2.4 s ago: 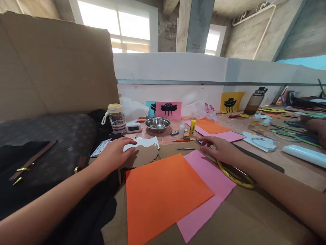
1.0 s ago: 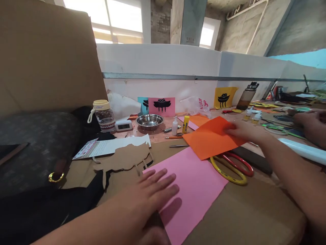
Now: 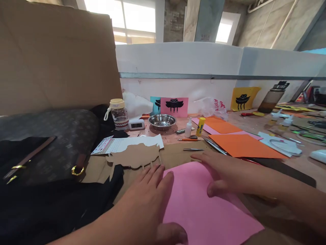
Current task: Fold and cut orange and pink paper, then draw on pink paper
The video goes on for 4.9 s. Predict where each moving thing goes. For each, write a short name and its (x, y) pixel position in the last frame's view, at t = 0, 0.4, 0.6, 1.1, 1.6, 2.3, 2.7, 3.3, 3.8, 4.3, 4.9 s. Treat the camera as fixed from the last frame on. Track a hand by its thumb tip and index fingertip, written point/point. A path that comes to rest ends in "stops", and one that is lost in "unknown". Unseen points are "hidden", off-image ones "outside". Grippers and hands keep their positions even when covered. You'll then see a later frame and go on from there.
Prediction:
pink paper sheet: (199, 203) (188, 164) (185, 166) (176, 169) (173, 169) (169, 167) (172, 165) (165, 166) (169, 167) (169, 170) (171, 171)
left hand: (185, 244)/(173, 177) (164, 162)/(159, 147) (166, 161)/(165, 163) (166, 156)/(168, 164) (173, 166)/(174, 164) (171, 165)/(173, 165) (174, 169)/(177, 169) (166, 159)/(168, 166) (168, 162)/(173, 168) (154, 149)/(165, 155) (161, 155)/(168, 163)
right hand: (208, 190)/(192, 160) (206, 142)/(204, 141) (203, 143)/(203, 143) (208, 169)/(177, 148) (169, 165)/(170, 149) (171, 174)/(167, 160) (170, 182)/(168, 170) (176, 170)/(164, 164) (170, 171)/(165, 169) (168, 175)/(163, 169) (166, 180)/(164, 172)

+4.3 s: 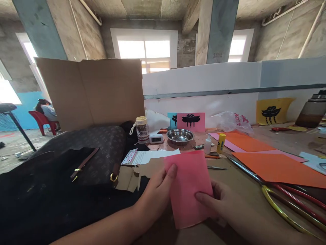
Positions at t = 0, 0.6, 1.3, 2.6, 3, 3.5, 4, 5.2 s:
pink paper sheet: (190, 187) (191, 189) (193, 195) (193, 194) (192, 195) (192, 195) (193, 197) (194, 199)
left hand: (178, 164)/(186, 170) (184, 170)/(190, 179) (188, 171)/(194, 177) (186, 170)/(195, 177) (186, 172)/(195, 176) (180, 167)/(189, 171) (175, 163)/(187, 170) (177, 165)/(183, 162)

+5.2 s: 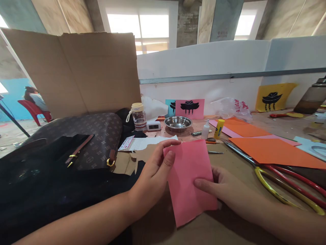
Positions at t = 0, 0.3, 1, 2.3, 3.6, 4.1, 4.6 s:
pink paper sheet: (191, 180) (190, 182) (191, 183) (194, 188) (195, 191) (197, 180) (197, 177)
left hand: (174, 149)/(181, 146) (176, 152)/(183, 141) (177, 155)/(179, 146) (186, 159)/(191, 176) (177, 150)/(184, 168) (193, 170)/(196, 179) (188, 165)/(196, 179)
right hand: (191, 178)/(184, 175) (191, 180)/(183, 176) (190, 180)/(182, 180) (188, 191)/(181, 186) (191, 179)/(184, 177) (196, 167)/(189, 165) (197, 167)/(190, 166)

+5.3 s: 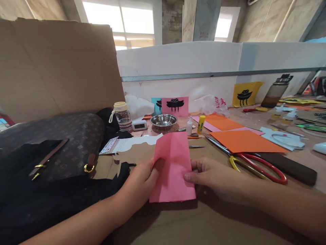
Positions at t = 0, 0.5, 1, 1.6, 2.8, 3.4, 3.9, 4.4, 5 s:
pink paper sheet: (173, 168) (175, 173) (177, 176) (178, 179) (169, 169) (168, 168) (169, 170) (167, 183) (167, 186)
small white glue bottle: (190, 127) (190, 127) (190, 127) (190, 127) (190, 127) (190, 127) (184, 119) (176, 137) (154, 153)
left hand: (164, 160)/(164, 176) (167, 164)/(164, 182) (170, 166)/(166, 184) (171, 168)/(167, 186) (164, 160)/(160, 177) (163, 159)/(157, 176) (163, 159)/(161, 173) (161, 169)/(159, 152) (161, 159)/(160, 148)
right hand: (179, 178)/(183, 184) (181, 161)/(174, 166) (184, 155)/(177, 159) (189, 147)/(183, 156) (178, 161)/(178, 168) (187, 115)/(190, 113) (182, 106)/(187, 113) (170, 119)/(174, 127) (159, 124)/(154, 134)

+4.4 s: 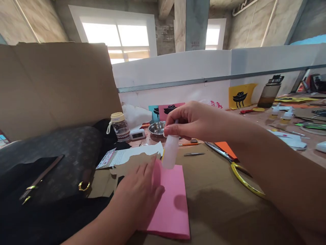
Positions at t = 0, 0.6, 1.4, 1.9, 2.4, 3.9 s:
small white glue bottle: (171, 150) (151, 166) (154, 169) (157, 172) (153, 165) (170, 135)
left hand: (160, 182)/(157, 163) (158, 172)/(157, 159) (160, 177)/(161, 164) (161, 179)/(160, 163) (158, 172)/(155, 157) (156, 167)/(150, 148)
right hand: (163, 131)/(169, 138) (152, 137)/(149, 147) (156, 145)/(169, 154) (161, 150)/(172, 156) (151, 145)/(165, 155) (170, 122)/(171, 126)

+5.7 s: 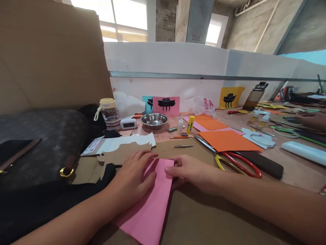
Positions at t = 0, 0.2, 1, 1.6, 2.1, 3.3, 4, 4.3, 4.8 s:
pink paper sheet: (150, 199) (161, 173) (158, 159) (157, 161) (156, 158) (151, 154) (171, 167) (169, 192) (168, 191)
left hand: (153, 169)/(158, 156) (147, 152)/(142, 135) (150, 154)/(156, 163) (151, 154)/(156, 164) (147, 152)/(154, 158) (144, 145)/(150, 156) (148, 152)/(156, 160) (155, 160)/(155, 153) (155, 167)/(158, 166)
right hand: (162, 173)/(159, 167) (171, 152)/(170, 153) (169, 157)/(170, 165) (169, 156)/(171, 168) (165, 166)/(172, 177) (165, 180)/(176, 189) (175, 148)/(177, 157) (173, 165)/(173, 173) unknown

